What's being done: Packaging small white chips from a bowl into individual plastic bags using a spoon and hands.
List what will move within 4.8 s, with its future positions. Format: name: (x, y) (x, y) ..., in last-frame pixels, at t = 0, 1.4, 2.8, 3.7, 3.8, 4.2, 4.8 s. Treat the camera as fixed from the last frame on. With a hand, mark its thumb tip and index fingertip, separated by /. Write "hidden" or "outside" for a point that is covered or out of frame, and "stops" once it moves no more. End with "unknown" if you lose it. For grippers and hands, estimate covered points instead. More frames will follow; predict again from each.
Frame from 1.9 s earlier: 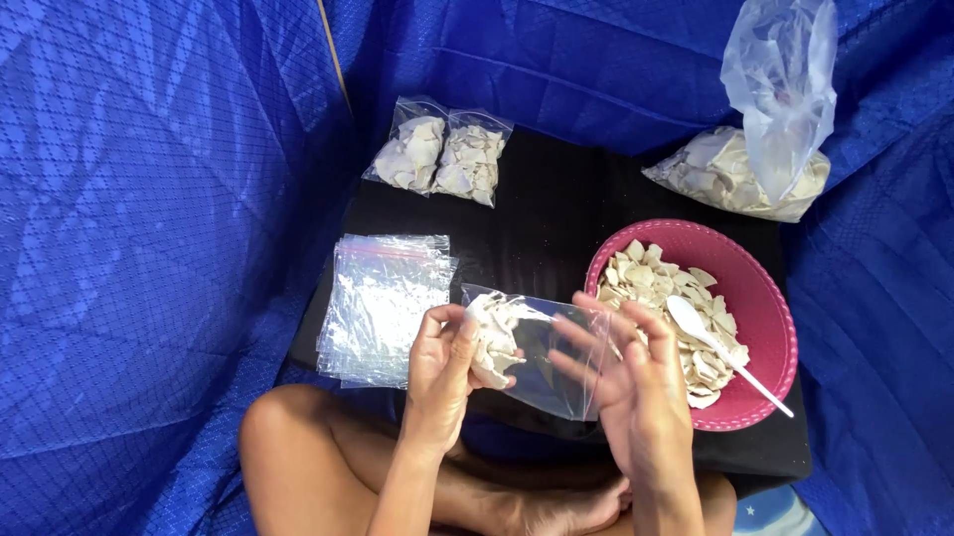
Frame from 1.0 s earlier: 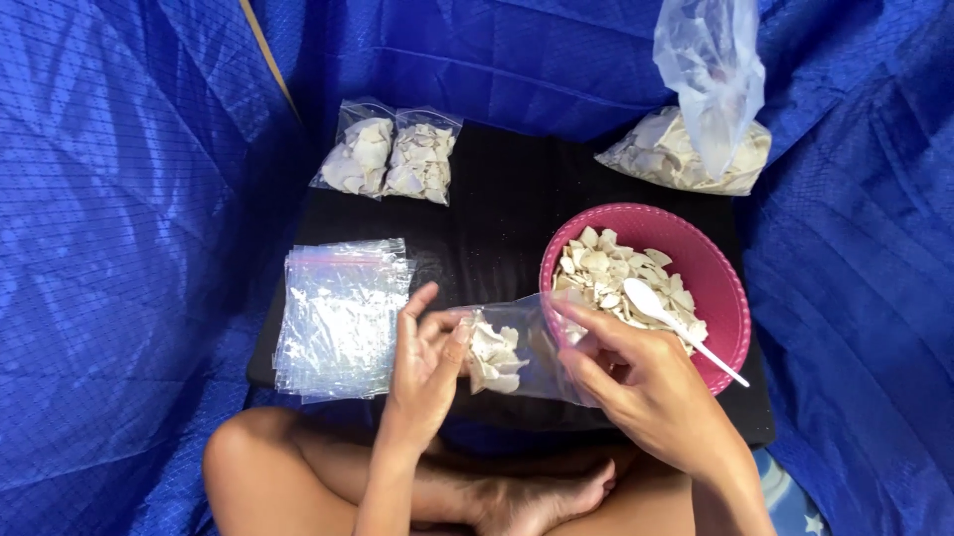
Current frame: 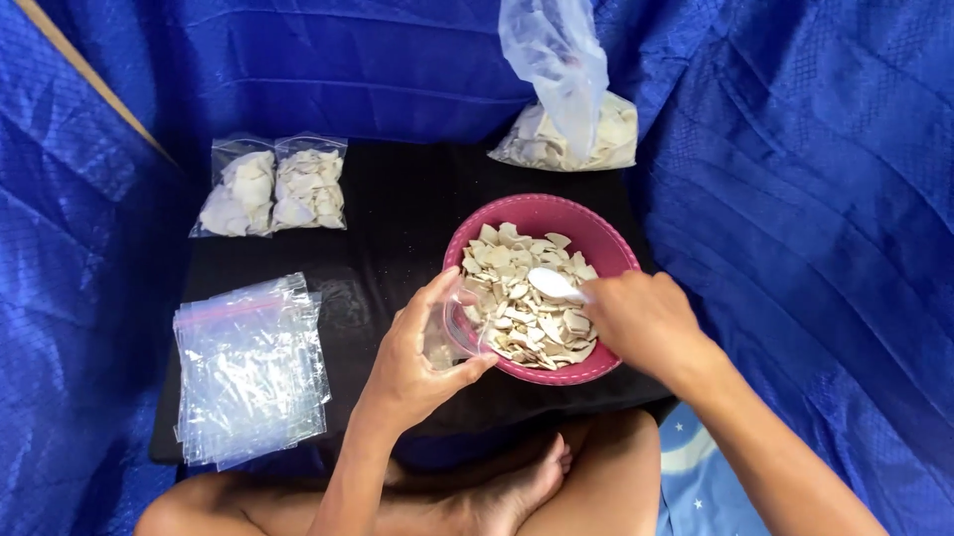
white plastic spoon: (581, 296) (595, 273) (597, 271) (572, 256) (568, 256) (568, 280) (569, 277)
right hand: (596, 311)/(594, 309) (614, 279)/(606, 291) (607, 276)/(596, 277) (582, 259)/(570, 257) (576, 258)/(566, 256) (579, 290)/(569, 291) (582, 283)/(583, 276)

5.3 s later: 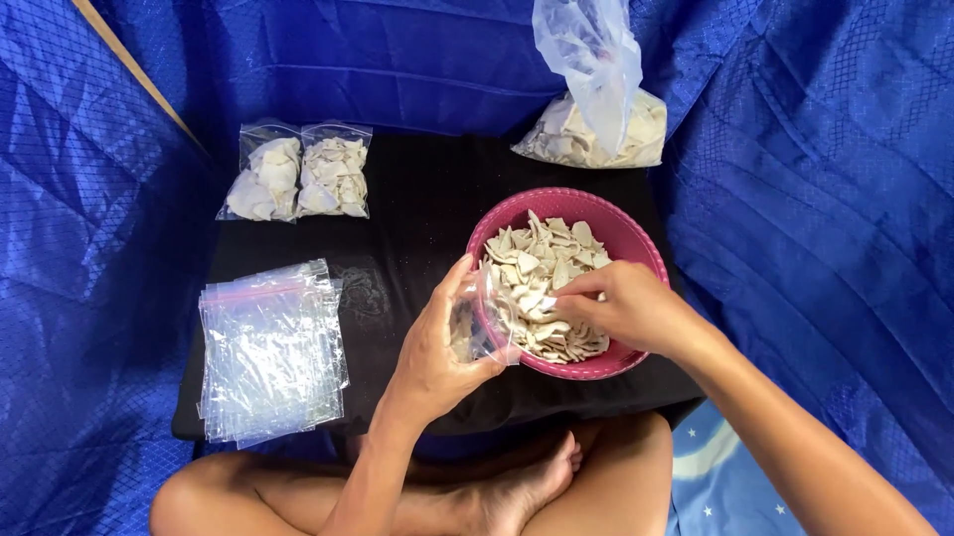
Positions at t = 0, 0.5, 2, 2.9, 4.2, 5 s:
small clear zip bag partly filled with chips: (480, 320) (478, 324) (486, 320) (488, 315) (489, 320) (408, 349)
white plastic spoon: (566, 302) (597, 287) (598, 275) (656, 260) (553, 297) (612, 302)
left hand: (524, 361)/(469, 257) (523, 363)/(467, 257) (530, 360)/(474, 256) (532, 356)/(477, 256) (522, 360)/(476, 259) (380, 307)/(443, 266)
right hand: (565, 308)/(557, 306) (609, 297)/(599, 293) (607, 283)/(596, 277) (666, 260)/(667, 272) (565, 302)/(585, 310) (426, 390)/(411, 362)

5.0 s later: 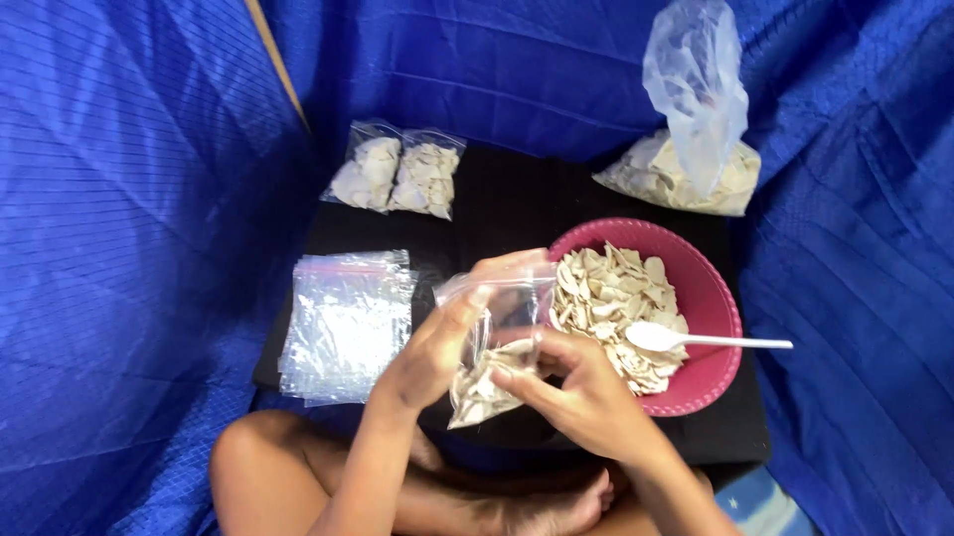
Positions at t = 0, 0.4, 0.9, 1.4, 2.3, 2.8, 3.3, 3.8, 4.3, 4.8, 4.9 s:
small clear zip bag partly filled with chips: (492, 339) (448, 315) (433, 328) (439, 332) (461, 316) (475, 308) (509, 324) (486, 370) (500, 309) (509, 315) (508, 318)
left hand: (480, 294)/(539, 269) (407, 319)/(428, 318) (400, 337)/(379, 288) (391, 337)/(396, 328) (409, 340)/(399, 314) (447, 318)/(447, 309) (387, 347)/(434, 352) (439, 351)/(449, 351) (463, 308)/(447, 278) (473, 303)/(464, 277) (478, 302)/(466, 277)
right hand: (499, 383)/(487, 354) (491, 319)/(519, 270) (489, 334)/(474, 342) (489, 326)/(472, 328) (481, 344)/(482, 295) (489, 303)/(464, 304) (499, 311)/(481, 310) (504, 330)/(469, 303) (528, 363)/(521, 330) (518, 359)/(516, 325) (519, 359)/(515, 325)

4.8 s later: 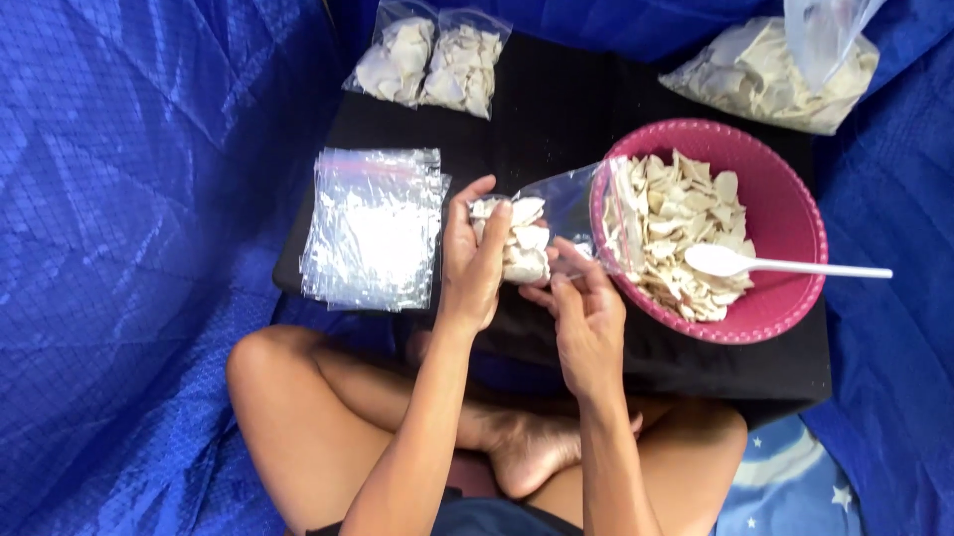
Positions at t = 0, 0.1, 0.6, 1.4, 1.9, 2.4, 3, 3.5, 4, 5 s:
small clear zip bag partly filled with chips: (552, 228) (550, 232) (558, 231) (564, 232) (582, 210) (576, 208) (575, 220) (575, 215) (634, 210) (646, 217)
white plastic spoon: (778, 265) (778, 265) (778, 265) (778, 265) (778, 265) (793, 253) (907, 277) (868, 296) (756, 228) (893, 268)
pink plastic bowl of white chips: (708, 229) (708, 229) (708, 229) (708, 229) (689, 247) (712, 218) (735, 285) stops
left hand: (514, 209)/(502, 183) (519, 208)/(504, 182) (523, 207)/(512, 181) (504, 198)/(503, 179) (517, 183)/(528, 161) (520, 186)/(523, 164) (514, 196)/(525, 176) (508, 198)/(525, 162) (562, 210)/(552, 171) (582, 200)/(562, 170)
right hand: (558, 279)/(556, 241) (558, 278)/(555, 242) (559, 269)/(553, 238) (581, 286)/(566, 256) (840, 301)/(838, 275) (838, 267)/(820, 262) (936, 317)/(917, 300) (879, 324)/(860, 308) (768, 227)/(742, 233) (916, 272)/(884, 268)

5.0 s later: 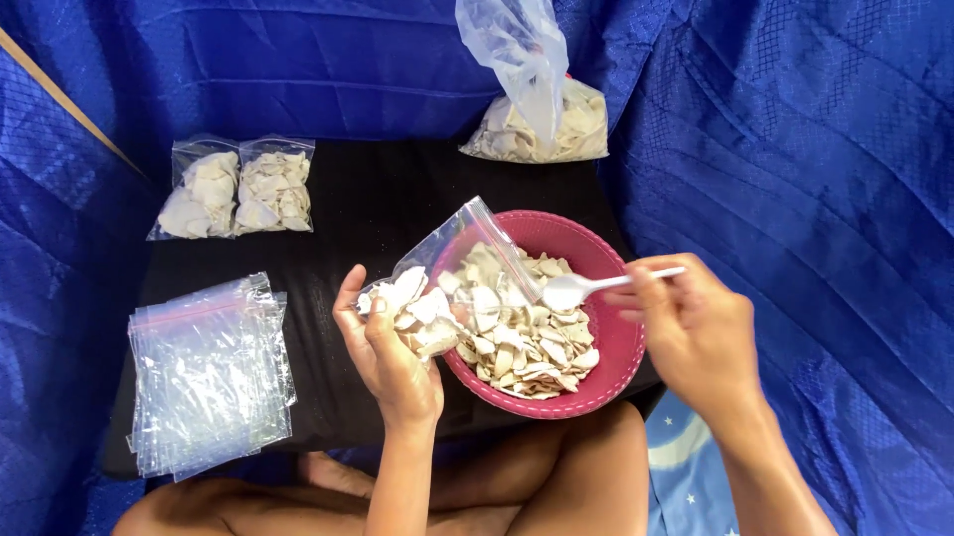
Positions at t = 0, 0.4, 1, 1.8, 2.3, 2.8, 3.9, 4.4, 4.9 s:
small clear zip bag partly filled with chips: (447, 286) (388, 299) (389, 310) (401, 316) (411, 320) (401, 316) stops
white plastic spoon: (608, 283) (599, 280) (583, 264) (564, 276) (527, 268) (543, 247) (555, 279) (529, 299) (518, 309)
left hand: (379, 295)/(365, 268) (314, 325)/(314, 286) (316, 329)/(319, 293) (355, 324)/(335, 290) (358, 321)/(349, 287) (339, 324)/(336, 290) (333, 317)/(334, 288) stops
right hand: (642, 270)/(628, 271) (644, 273)/(635, 271) (627, 253)/(619, 254) (618, 253)/(607, 260) (589, 240)/(578, 245) (623, 225)/(614, 226) (616, 251)/(602, 256) (584, 275)/(573, 280) (569, 280)/(557, 287)

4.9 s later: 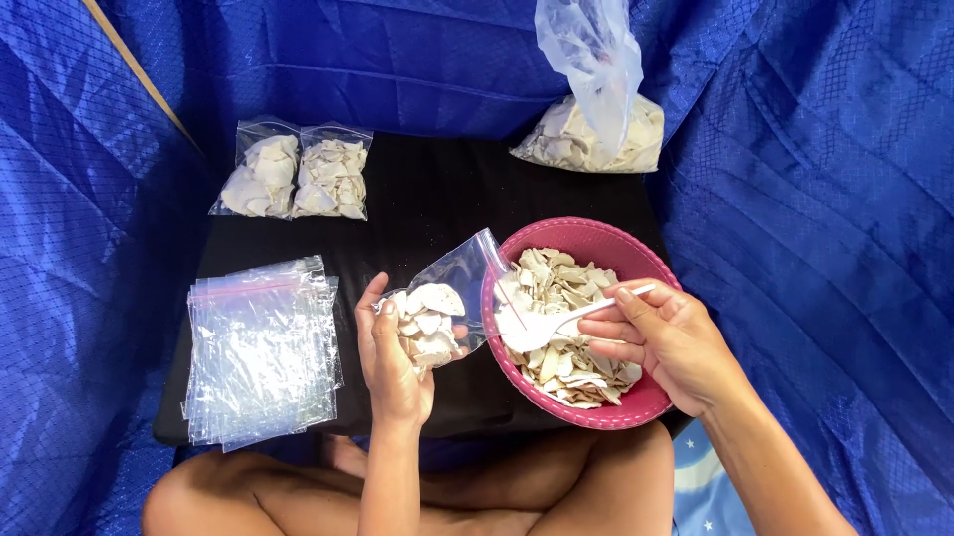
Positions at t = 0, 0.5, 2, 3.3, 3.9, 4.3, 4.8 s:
small clear zip bag partly filled with chips: (447, 304) (453, 304) (450, 311) (471, 325) (479, 340) (471, 340) (456, 340)
white plastic spoon: (581, 311) (616, 264) (610, 267) (635, 276) (560, 281) (557, 281) (643, 310)
left hand: (387, 301)/(385, 274) (388, 303)/(389, 275) (412, 315)/(414, 293) (415, 322)/(411, 291) (432, 330)/(429, 299) (427, 329)/(426, 303) (399, 347)/(397, 306)
right hand: (623, 288)/(607, 294) (680, 243)/(662, 245) (658, 252)/(647, 253) (690, 263)/(672, 263) (590, 263)/(576, 268) (593, 265)/(584, 266) (674, 300)/(671, 300)

